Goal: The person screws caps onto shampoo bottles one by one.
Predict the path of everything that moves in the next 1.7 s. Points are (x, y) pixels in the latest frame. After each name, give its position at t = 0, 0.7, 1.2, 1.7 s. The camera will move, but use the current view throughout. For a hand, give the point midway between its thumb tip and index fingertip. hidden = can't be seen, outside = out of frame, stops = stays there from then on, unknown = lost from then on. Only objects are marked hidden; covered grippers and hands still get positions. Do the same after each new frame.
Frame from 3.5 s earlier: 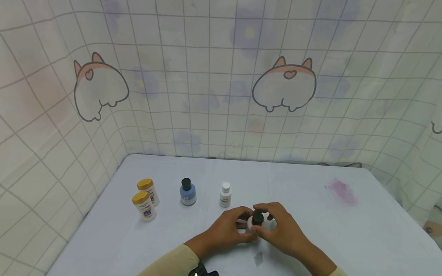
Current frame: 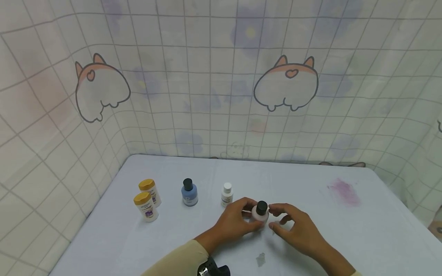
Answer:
pale pink bottle with black cap: (260, 213) (261, 205) (265, 201) hidden
left hand: (259, 211) (260, 204) (264, 201) unknown

